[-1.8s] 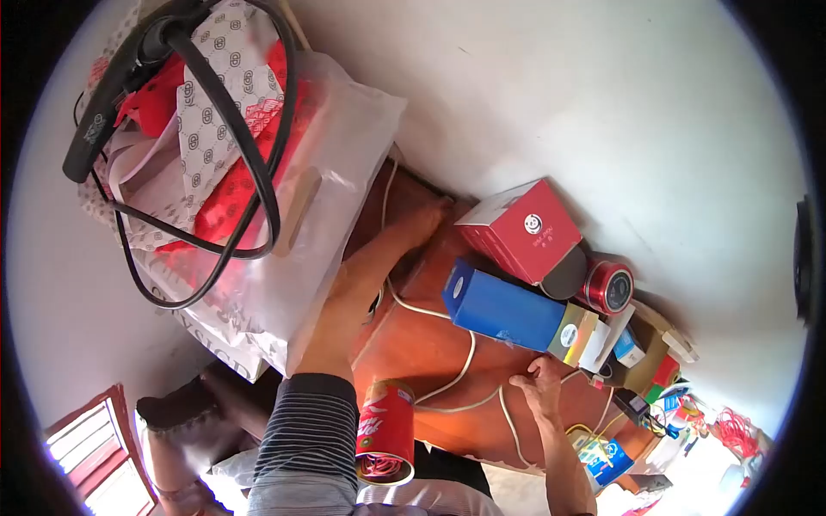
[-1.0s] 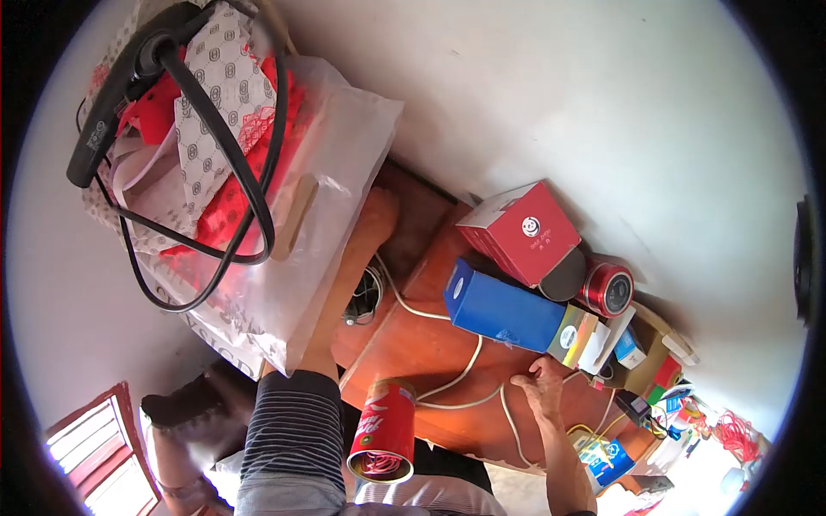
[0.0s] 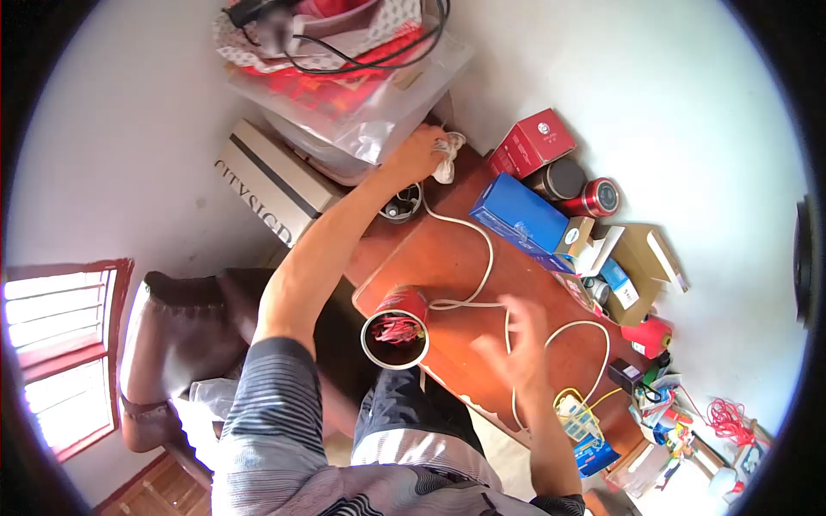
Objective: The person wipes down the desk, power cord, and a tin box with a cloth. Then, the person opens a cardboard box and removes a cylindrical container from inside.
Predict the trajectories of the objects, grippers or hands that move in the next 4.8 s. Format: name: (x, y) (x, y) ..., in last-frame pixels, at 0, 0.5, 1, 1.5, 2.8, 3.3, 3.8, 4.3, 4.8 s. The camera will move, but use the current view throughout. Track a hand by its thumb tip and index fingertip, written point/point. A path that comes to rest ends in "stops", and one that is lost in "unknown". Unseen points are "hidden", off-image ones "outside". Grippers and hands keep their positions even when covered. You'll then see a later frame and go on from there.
white wiping cloth: (447, 155) (303, 316) (331, 342) (344, 287) (395, 238) (415, 223) (367, 268) (452, 362) (457, 405)
open red tin can: (396, 330) (398, 328) (436, 156) hidden (463, 139) stops
open black tin can: (400, 203) (400, 203) (400, 203) (400, 203) (398, 195) (433, 178) (426, 178) stops
white power cord: (445, 304) (445, 304) (445, 304) (445, 304) (434, 300) (433, 300) (428, 309) (435, 308) (435, 308)
left hand: (445, 155)/(443, 142) (285, 317)/(290, 304) (315, 316)/(322, 329) (336, 261)/(339, 274) (386, 208)/(385, 210) (413, 189)/(406, 180) (342, 242)/(360, 242) (430, 357)/(448, 349) (457, 417)/(453, 394)
right hand: (475, 344)/(502, 299) (389, 365)/(375, 313) (435, 182)/(430, 111) (429, 145)/(442, 104) (442, 202)/(441, 197) (438, 227)/(435, 221) (419, 251)/(419, 219) (442, 377)/(453, 348) (454, 404)/(454, 391)

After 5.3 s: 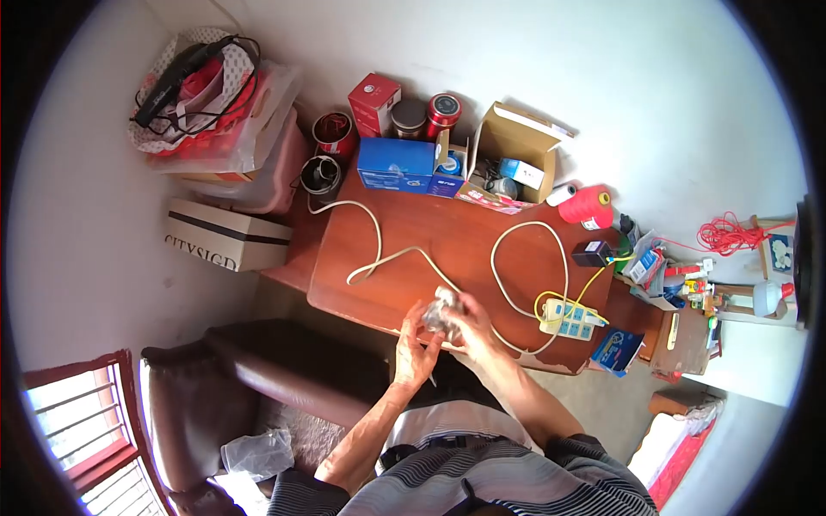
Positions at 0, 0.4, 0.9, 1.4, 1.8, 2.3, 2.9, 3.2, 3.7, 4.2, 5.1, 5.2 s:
white wiping cloth: (440, 313) (420, 217) (418, 214) (421, 217) (455, 265) (350, 217) (385, 225) (362, 201) (396, 260) (330, 227) (426, 281) (424, 261)
white power cord: (368, 270) (368, 270) (368, 270) (363, 265) (370, 289) (362, 317) (363, 311) (362, 313) (358, 310) (358, 331) (358, 316) (360, 313)
left hand: (439, 334)/(427, 311) (387, 383)/(383, 377) (391, 323)/(388, 315) (343, 272)/(356, 261) (343, 288)/(358, 287) (345, 315)/(358, 313) (342, 311)/(355, 309) (341, 313)/(354, 311) (338, 310)/(351, 308) (343, 332)/(356, 331) (336, 319)/(348, 319) (337, 317)/(350, 316)
right hand: (444, 308)/(446, 293) (429, 229)/(419, 219) (420, 225)/(413, 218) (422, 230)/(414, 223) (462, 277)/(455, 275) (359, 216)/(346, 210) (395, 228)/(386, 220) (372, 199)/(363, 193) (403, 259)/(394, 258) (334, 228)/(329, 225) (429, 279)/(426, 280) (429, 260)/(423, 259)

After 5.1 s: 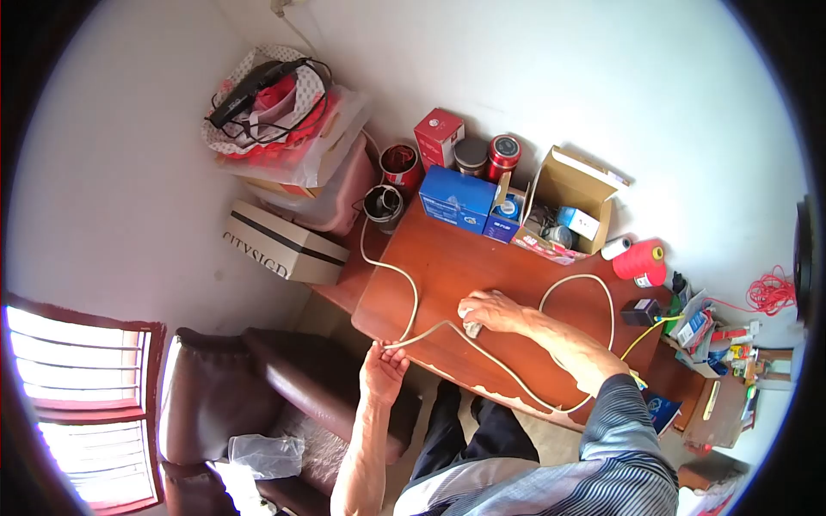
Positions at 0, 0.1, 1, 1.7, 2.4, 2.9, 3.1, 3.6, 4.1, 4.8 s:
white wiping cloth: (470, 321) (472, 301) (505, 345) (507, 351) (473, 379) (390, 285) (378, 328) (350, 289) (402, 361) (411, 363)
white power cord: (396, 344) (399, 341) (399, 336) (399, 336) (399, 336) (422, 303) (430, 303) (433, 307) (438, 303) (442, 302)
left hand: (374, 343)/(385, 344) (375, 341)/(388, 343) (400, 452)/(410, 451) (390, 461)/(395, 459) (375, 375)/(359, 359) (414, 317)/(411, 302) (420, 314)/(414, 301) (422, 316)/(419, 304) (426, 313)/(422, 302) (434, 320)/(428, 305)
right hand: (473, 320)/(470, 320) (477, 300)/(471, 299) (510, 341)/(507, 337) (515, 347)/(510, 346) (480, 381)/(477, 370) (396, 293)/(394, 278) (384, 328)/(379, 317) (353, 291)/(349, 287) (382, 345)/(376, 334) (411, 360)/(405, 348)

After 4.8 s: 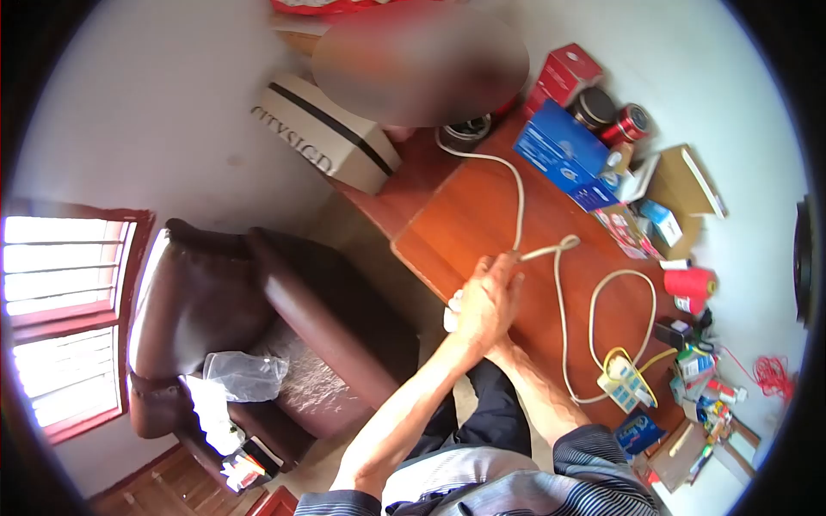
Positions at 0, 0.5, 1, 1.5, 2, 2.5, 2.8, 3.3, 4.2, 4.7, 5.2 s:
white wiping cloth: (453, 312) (529, 377) (545, 333) (560, 310) (528, 300) (431, 243) (380, 214) (378, 200) (415, 215) (361, 208) (405, 222)
white power cord: (523, 255) (505, 247) (502, 256) stops
left hand: (518, 277)/(515, 256) (494, 279)/(489, 254) (465, 331)/(457, 316) (488, 377)/(485, 368) (478, 380)/(469, 364) (415, 337)/(400, 320) (381, 218)/(375, 204) (384, 212)/(370, 193) (419, 230)/(427, 216) (361, 212)/(348, 203) (397, 223)/(395, 212)
right hand: (453, 308)/(450, 294) (531, 383)/(529, 372) (548, 338)/(551, 328) (560, 321)/(565, 308) (527, 306)/(528, 295) (415, 362)/(403, 321) (496, 332)/(500, 302) (507, 327)/(513, 300) stops

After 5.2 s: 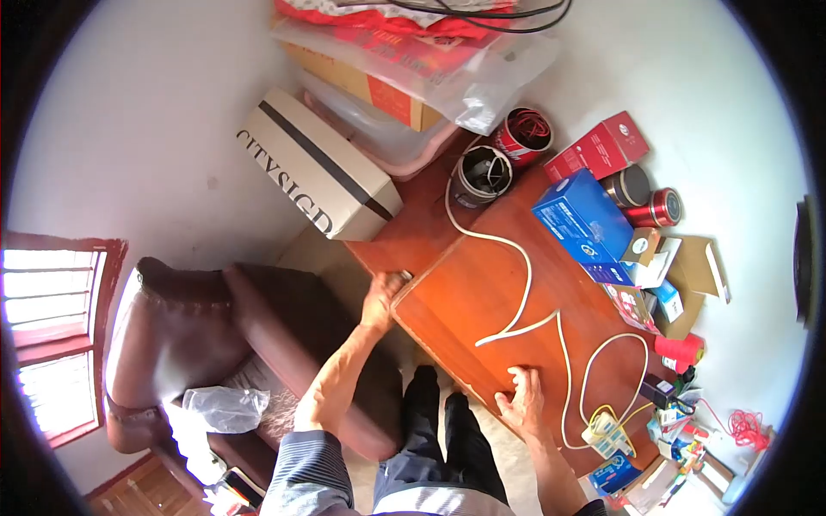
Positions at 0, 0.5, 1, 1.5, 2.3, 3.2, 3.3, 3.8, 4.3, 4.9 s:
white wiping cloth: (404, 276) (395, 258) (390, 272) (414, 254) (480, 456) (550, 447) (551, 441) (575, 470) (574, 461) (579, 433)
left hand: (396, 277)/(393, 263) (393, 273)/(396, 249) (384, 275)/(385, 258) (412, 263)/(422, 251) (470, 449)/(467, 434) (549, 458)/(558, 450) (546, 451)/(553, 440) (570, 476)/(578, 468) (569, 466)/(576, 458) (573, 439)/(580, 428)
right hand: (501, 396)/(512, 370) (501, 396)/(513, 371) (501, 396)/(512, 371) (502, 395)/(514, 372) (492, 479)/(505, 445) (530, 509)/(532, 497) (532, 511)/(534, 500) outside/(558, 508) outside/(566, 512) (568, 510)/(577, 497)

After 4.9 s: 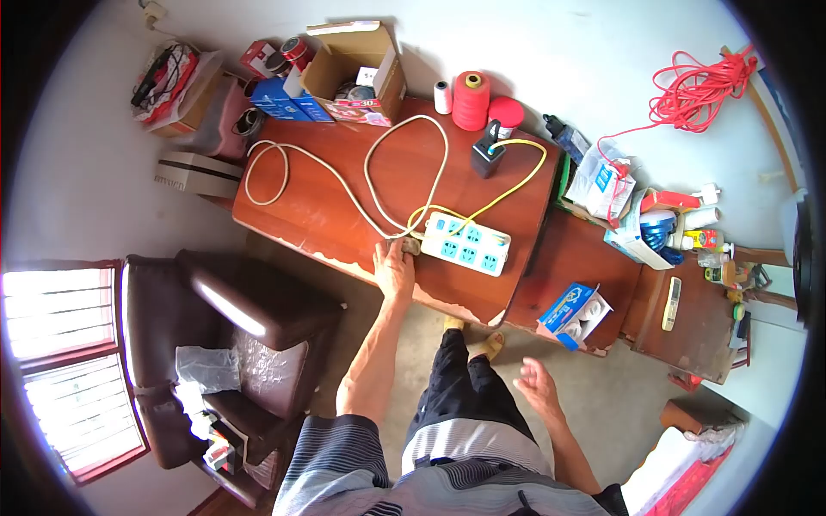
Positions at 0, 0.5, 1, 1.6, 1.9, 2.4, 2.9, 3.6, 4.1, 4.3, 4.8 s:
white wiping cloth: (407, 246) (380, 232) (391, 254) (439, 353) (447, 374) (478, 345) (480, 291) (514, 257) (524, 218) (518, 223) (495, 252)
white power strip with blue sockets: (466, 244) (465, 231) (462, 235) (463, 237) (463, 237) (463, 237) (463, 237) (468, 239) (424, 245) stops
left hand: (406, 256)/(402, 240) (376, 241)/(374, 225) (404, 269)/(406, 250) (421, 351)/(431, 334) (431, 367)/(435, 352) (454, 364)/(443, 341) (434, 266)/(429, 223) (451, 257)/(467, 218) (410, 263)/(420, 228) (410, 260)/(418, 225) (403, 267)/(414, 232)
right hand: (514, 379)/(525, 358) (491, 269)/(510, 219) (489, 263)/(506, 210) (458, 338)/(451, 322) (450, 380)/(446, 348) (480, 353)/(483, 337) (484, 303)/(489, 285) (510, 266)/(519, 253) (522, 228)/(532, 218) (519, 228)/(528, 219) (496, 261)/(503, 248)

